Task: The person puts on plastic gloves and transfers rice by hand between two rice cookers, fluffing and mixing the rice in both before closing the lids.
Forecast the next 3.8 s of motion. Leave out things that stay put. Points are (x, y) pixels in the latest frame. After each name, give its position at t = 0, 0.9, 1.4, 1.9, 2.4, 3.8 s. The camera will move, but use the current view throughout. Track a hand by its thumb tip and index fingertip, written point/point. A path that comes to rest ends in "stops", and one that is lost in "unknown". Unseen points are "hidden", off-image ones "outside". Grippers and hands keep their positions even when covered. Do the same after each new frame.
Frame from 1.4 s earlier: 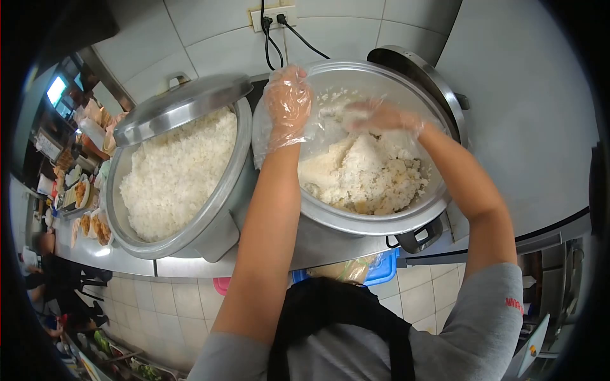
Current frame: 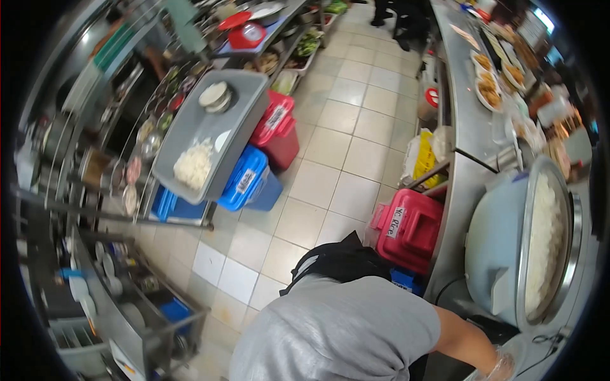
left hand: outside/(490, 377) (495, 367)/(499, 363) (502, 373)/(505, 367) outside (511, 377)/(512, 370) (575, 270)/(577, 263)
right hand: (482, 344)/(493, 340) (475, 363)/(487, 360) outside outside outside outside

